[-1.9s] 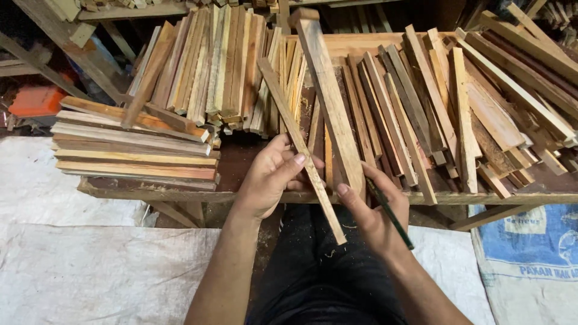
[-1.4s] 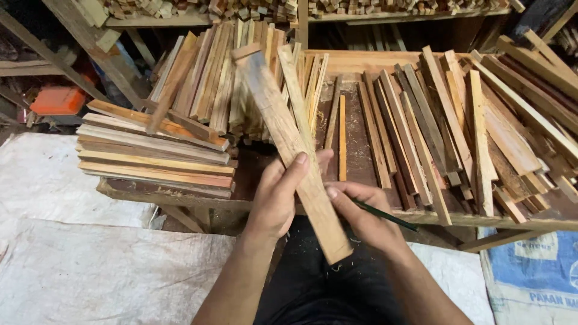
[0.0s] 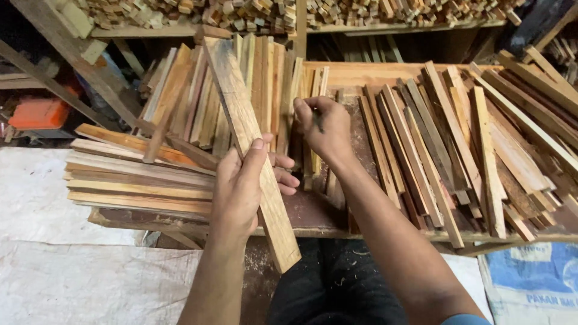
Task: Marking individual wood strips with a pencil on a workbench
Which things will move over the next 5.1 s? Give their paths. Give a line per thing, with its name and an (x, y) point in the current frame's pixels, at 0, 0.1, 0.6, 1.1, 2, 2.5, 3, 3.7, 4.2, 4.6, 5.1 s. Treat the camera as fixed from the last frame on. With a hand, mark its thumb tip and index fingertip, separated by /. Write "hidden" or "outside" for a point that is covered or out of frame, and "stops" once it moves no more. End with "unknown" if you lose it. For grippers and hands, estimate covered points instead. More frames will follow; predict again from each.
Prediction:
wide wooden template with end block: (250, 152) (262, 151) (399, 145) (470, 153) (454, 154) (376, 170) (353, 194) (338, 205) (334, 207) (341, 212) (355, 218)
green pencil: (317, 116) (340, 150) (443, 244) (500, 256) (492, 260) (430, 271) (413, 276) (404, 279) (403, 280) (424, 293) (483, 266)
thin pale pinkish wood strip: (413, 153) (413, 153) (413, 153) (414, 134) (385, 134) (333, 174) (338, 183) (344, 197) (341, 187) (343, 191) (358, 192)
left hand: (259, 140)/(270, 138) (269, 141)/(279, 138) (378, 167)/(375, 170) (425, 190)/(412, 185) (423, 213)/(413, 197) (385, 220)/(375, 214) (393, 247)/(399, 233) (389, 243)/(395, 226) (389, 244)/(397, 227) (387, 243)/(394, 225) (400, 264)/(404, 234)
right hand: (295, 104)/(295, 109) (305, 127)/(304, 141) (394, 215)/(408, 193) (456, 220)/(469, 202) (439, 226)/(455, 199) (393, 251)/(419, 220) (383, 260)/(404, 231) (380, 262)/(398, 237) (379, 261)/(398, 239) (380, 278)/(412, 245) (450, 227)/(415, 210)

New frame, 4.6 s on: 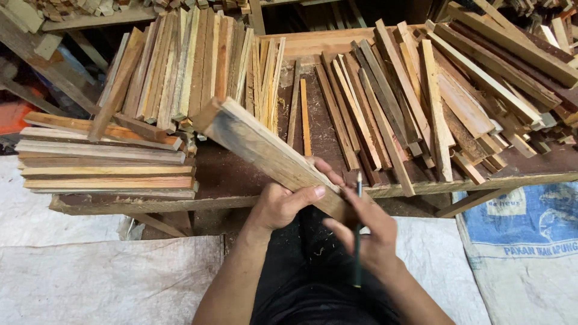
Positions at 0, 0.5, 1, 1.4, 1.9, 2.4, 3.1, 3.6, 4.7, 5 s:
wide wooden template with end block: (278, 164) (305, 176) (300, 175) (264, 160) (246, 154) (261, 157) (283, 168) (244, 155) (253, 143) (246, 120)
green pencil: (358, 230) (399, 193) (404, 192) (399, 197) (412, 200) (420, 208) (397, 186) (402, 197) (359, 210) (355, 204)
thin pale pinkish wood strip: (282, 146) (308, 152) (302, 152) (264, 139) (256, 138) (268, 142) (285, 146) (251, 138) hidden hidden
left hand: (323, 190)/(331, 172) (350, 215)/(352, 186) (340, 214)/(344, 208) (317, 192)/(320, 162) (297, 174)/(297, 147) (315, 185)/(316, 159) (332, 199)/(335, 188) (294, 176)/(295, 150) (300, 168)/(295, 150) (323, 170)/(318, 150)
right hand: (322, 225)/(343, 186) (366, 160)/(338, 150) (346, 148)/(325, 153) (353, 173)/(340, 197) (368, 177)/(350, 187) (371, 178)/(356, 176) (336, 156)/(319, 167) (356, 177)/(345, 193) (327, 202)/(332, 175) (317, 197)/(328, 165)

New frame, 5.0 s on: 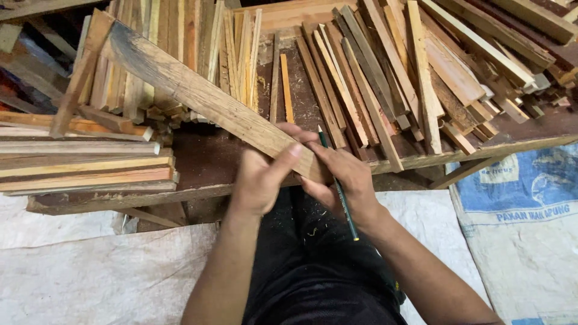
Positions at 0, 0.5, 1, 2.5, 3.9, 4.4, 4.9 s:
wide wooden template with end block: (215, 104) (188, 104) (195, 105) (140, 87) (99, 96) (115, 79) (265, 67)
green pencil: (339, 185) (395, 181) (400, 174) (294, 125) (231, 17) (204, 33) (301, 150)
thin pale pinkish wood strip: hidden (204, 102) (211, 106) (254, 87) (226, 49) (194, 52) (196, 50)
left hand: (302, 152)/(297, 130) (261, 131)/(257, 121) (265, 134)/(261, 124) (193, 124)/(200, 114) (143, 137)/(156, 128) (152, 108)/(170, 120) (286, 106)/(275, 94)
right hand: (300, 180)/(308, 146) (333, 166)/(326, 160) (342, 155)/(333, 152) (273, 118)/(264, 140) (217, 48)/(224, 58) (193, 58)/(205, 69) (277, 182)/(291, 131)

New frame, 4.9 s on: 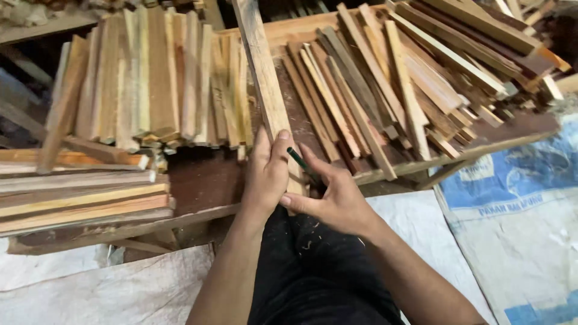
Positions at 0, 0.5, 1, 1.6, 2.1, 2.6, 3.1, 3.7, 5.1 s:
wide wooden template with end block: (268, 90) (390, 96) (384, 118) (324, 121) (321, 129) (317, 125) (285, 113) (264, 154) (288, 183)
green pencil: (305, 167) (415, 154) (400, 161) (340, 159) (356, 179) (330, 168) (346, 205) (343, 237) (441, 205)
thin light brown wood strip: (309, 108) (312, 109) (308, 107) (296, 99) (269, 120) (257, 137) (265, 130) hidden (291, 157)
left hand: (290, 126)/(275, 114) (353, 159)/(327, 142) (331, 158)/(313, 151) (324, 200)/(323, 167) (311, 169)/(309, 144) (287, 175)/(284, 148) (303, 189)/(305, 168) (304, 180)/(303, 153) (344, 221)/(341, 181)
right hand: (285, 200)/(294, 149) (374, 171)/(376, 146) (366, 179)/(369, 176) (329, 174)/(340, 159) (328, 193)/(336, 206) (319, 194)/(342, 167) (322, 210)/(335, 176) (321, 222)/(337, 198) (462, 184)/(379, 164)

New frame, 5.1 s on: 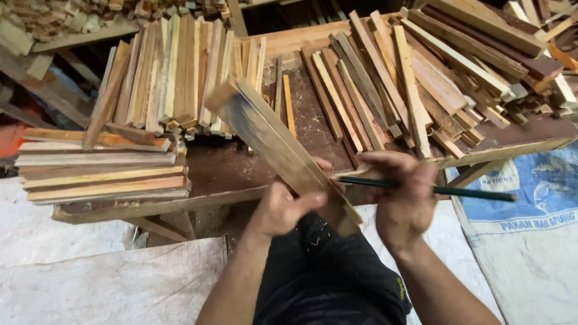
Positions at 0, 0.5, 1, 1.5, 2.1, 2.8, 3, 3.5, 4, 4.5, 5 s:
wide wooden template with end block: (282, 161) (283, 161) (276, 157) (284, 158) (251, 142) (192, 132) (204, 133) (228, 141) (285, 159) (216, 137) (224, 133)
green pencil: (424, 189) (372, 180) (365, 170) (365, 165) (376, 180) (375, 182) (395, 189) (358, 176) (366, 149) (385, 191) (337, 174)
thin light brown wood strip: (294, 146) (288, 140) (276, 137) (282, 135) (256, 123) (198, 117) (210, 119) (232, 125) (276, 124) (223, 123) (248, 105)
left hand: (334, 201)/(334, 166) (324, 197)/(324, 198) (320, 201)/(318, 204) (323, 196)/(317, 205) (308, 183)/(306, 151) (255, 158)/(242, 127) (264, 156)/(254, 125) (290, 174)/(286, 142) (320, 204)/(322, 192) (267, 162)/(261, 131) (243, 143)/(246, 129)
right hand: (442, 168)/(370, 151) (338, 140)/(314, 144) (305, 139)/(292, 153) (296, 128)/(285, 140) (312, 150)/(305, 169) (329, 168)/(320, 173) (340, 162)/(328, 167) (302, 153)/(290, 156) (298, 113)/(281, 112) (340, 179)/(330, 188) (289, 156)/(281, 154)

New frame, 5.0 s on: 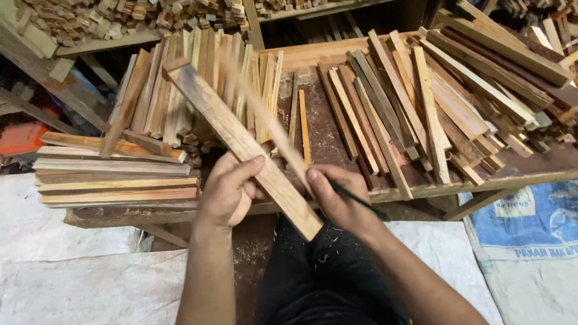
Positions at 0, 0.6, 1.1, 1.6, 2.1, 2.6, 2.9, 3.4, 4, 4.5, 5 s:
wide wooden template with end block: (242, 149) (180, 135) (183, 140) (263, 127) (393, 108) (394, 115) (367, 115) (338, 129) (276, 179) (274, 199) (287, 202)
green pencil: (354, 197) (252, 89) (248, 92) (331, 205) (432, 208) (440, 206) (414, 206) (409, 237) (367, 246) (362, 252) (415, 242)
thin light brown wood strip: (266, 122) (233, 83) (226, 81) (221, 81) stops
thin brown wood strip: (337, 111) (337, 111) (337, 111) (337, 111) (338, 107) (338, 115) (327, 117) (278, 162) (277, 172) (277, 182) (294, 188)
left hand: (261, 160)/(263, 145) (183, 123)/(189, 118) (190, 131)/(194, 116) (279, 130)/(281, 121) (362, 155)/(344, 146) (344, 159)/(342, 159) (361, 199)/(357, 188) (324, 183)/(318, 169) (326, 220)/(327, 201) (316, 215)/(315, 201) (337, 229)/(335, 204)
right hand: (306, 176)/(297, 173) (228, 98)/(229, 104) (223, 96)/(225, 88) (287, 181)/(298, 157) (383, 178)/(400, 162) (387, 181)/(401, 166) (363, 181)/(382, 163) (351, 211)/(371, 181) (326, 233)/(332, 198) (341, 238)/(343, 212) (382, 212)/(363, 191)

